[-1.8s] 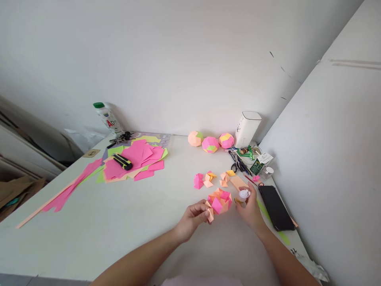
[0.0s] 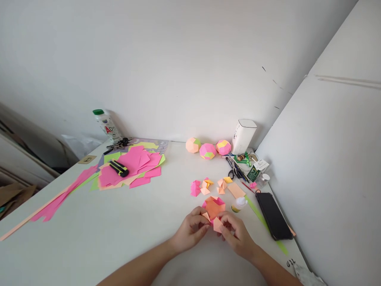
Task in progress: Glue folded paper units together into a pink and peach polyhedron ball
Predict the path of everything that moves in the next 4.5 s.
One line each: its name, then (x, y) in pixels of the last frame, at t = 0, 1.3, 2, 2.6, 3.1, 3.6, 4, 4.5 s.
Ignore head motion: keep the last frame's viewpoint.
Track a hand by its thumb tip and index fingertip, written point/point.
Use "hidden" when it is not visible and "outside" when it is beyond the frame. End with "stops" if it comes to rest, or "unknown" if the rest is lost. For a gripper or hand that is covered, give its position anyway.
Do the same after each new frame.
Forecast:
partly built pink and peach paper ball: (214, 211) (208, 225) (208, 230) stops

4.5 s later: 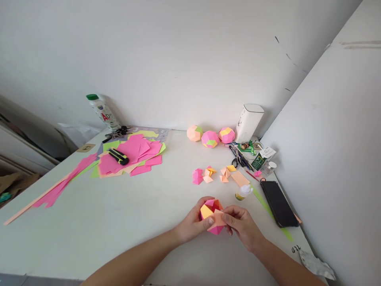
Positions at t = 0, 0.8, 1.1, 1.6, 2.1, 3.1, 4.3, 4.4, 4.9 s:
partly built pink and peach paper ball: (213, 217) (212, 218) (213, 218) (212, 218) (213, 216) (202, 190) (203, 197) (204, 198) (209, 205)
folded peach paper unit: (224, 176) (224, 176) (224, 176) (224, 176) (224, 176) (224, 176) (226, 186) (224, 190) (217, 205)
left hand: (213, 218)/(217, 202) (214, 219)/(216, 203) (214, 219)/(216, 203) (214, 220)/(216, 203) (212, 221)/(213, 197) (199, 193)/(207, 186) (196, 186)/(210, 192) (197, 188)/(211, 191) (202, 194)/(212, 193)
right hand: (222, 214)/(223, 220) (222, 215)/(222, 222) (222, 217)/(222, 223) (221, 217)/(222, 224) (223, 214)/(222, 219) (224, 206)/(221, 208) (228, 190)/(223, 188) (228, 192)/(225, 190) (221, 202)/(219, 203)

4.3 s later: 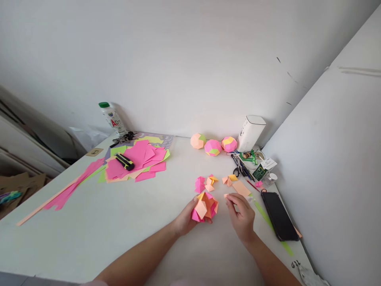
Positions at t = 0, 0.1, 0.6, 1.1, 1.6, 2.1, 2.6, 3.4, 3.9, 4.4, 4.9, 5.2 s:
partly built pink and peach paper ball: (205, 207) (206, 207) (210, 216) (217, 216) (216, 213) (218, 214) (217, 216) stops
folded peach paper unit: (227, 197) (225, 201) (218, 216) (219, 215) (216, 219) (219, 219) (215, 223) (220, 219) stops
left hand: (198, 195)/(212, 201) (199, 197)/(212, 201) (204, 204)/(214, 203) (205, 214)/(209, 201) (209, 222)/(209, 200) (209, 224)/(213, 203) (206, 220)/(210, 201) stops
right hand: (230, 201)/(225, 198) (229, 203)/(227, 201) (222, 213)/(220, 214) (222, 211)/(222, 213) (220, 217)/(219, 219) (222, 214)/(220, 217) (219, 221)/(214, 225) (222, 211)/(223, 216) stops

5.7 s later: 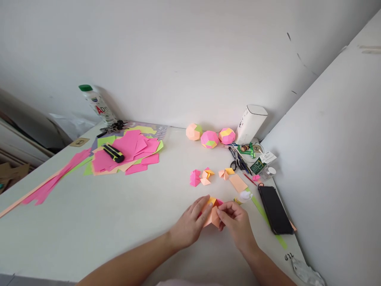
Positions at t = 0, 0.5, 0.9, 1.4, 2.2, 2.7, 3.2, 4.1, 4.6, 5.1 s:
folded peach paper unit: (215, 216) (213, 215) (213, 216) (213, 216) (213, 217) (212, 217) (211, 219) (209, 219) stops
left hand: (203, 217)/(212, 204) (206, 220)/(210, 212) (204, 220)/(208, 224) (204, 219)/(208, 224) (205, 220)/(209, 224) (205, 221)/(209, 225) (210, 228)/(212, 219) (203, 216)/(211, 201) stops

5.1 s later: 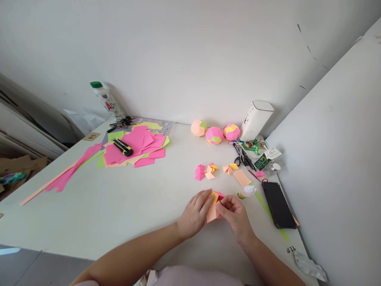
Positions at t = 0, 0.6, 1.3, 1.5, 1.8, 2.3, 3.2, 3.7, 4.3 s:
partly built pink and peach paper ball: (214, 207) (214, 206) (204, 216) (205, 230) (206, 225) (205, 233) (212, 224) (214, 229) (220, 209)
folded peach paper unit: (212, 212) (215, 210) (204, 204) (207, 215) (208, 211) hidden hidden hidden hidden
left hand: (206, 207)/(215, 195) (207, 209)/(211, 192) (200, 206)/(203, 192) (205, 219)/(213, 193) (209, 215)/(212, 195) (202, 217)/(207, 203) (207, 211)/(209, 207) (210, 217)/(210, 217) (212, 211)/(216, 218)
right hand: (218, 203)/(223, 205) (221, 200)/(226, 201) (230, 196)/(226, 201) (231, 195)/(228, 201) (223, 199)/(220, 199) (213, 218)/(211, 202) (221, 210)/(211, 205) (219, 207)/(212, 204) (220, 215)/(212, 213)

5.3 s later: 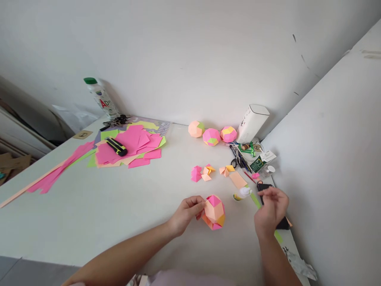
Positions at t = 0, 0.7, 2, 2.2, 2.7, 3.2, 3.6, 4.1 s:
partly built pink and peach paper ball: (213, 212) (211, 204) (212, 207) stops
small translucent glue bottle: (242, 194) (237, 192) (232, 221) (232, 223) (232, 223) (231, 222) (230, 223) (230, 218)
right hand: (263, 196)/(266, 190) (234, 198)/(235, 185) (231, 225)/(227, 225) (232, 227)/(228, 228) (231, 228)/(229, 231) (230, 226)/(229, 229) (230, 228)/(227, 231) (229, 223)/(229, 217)

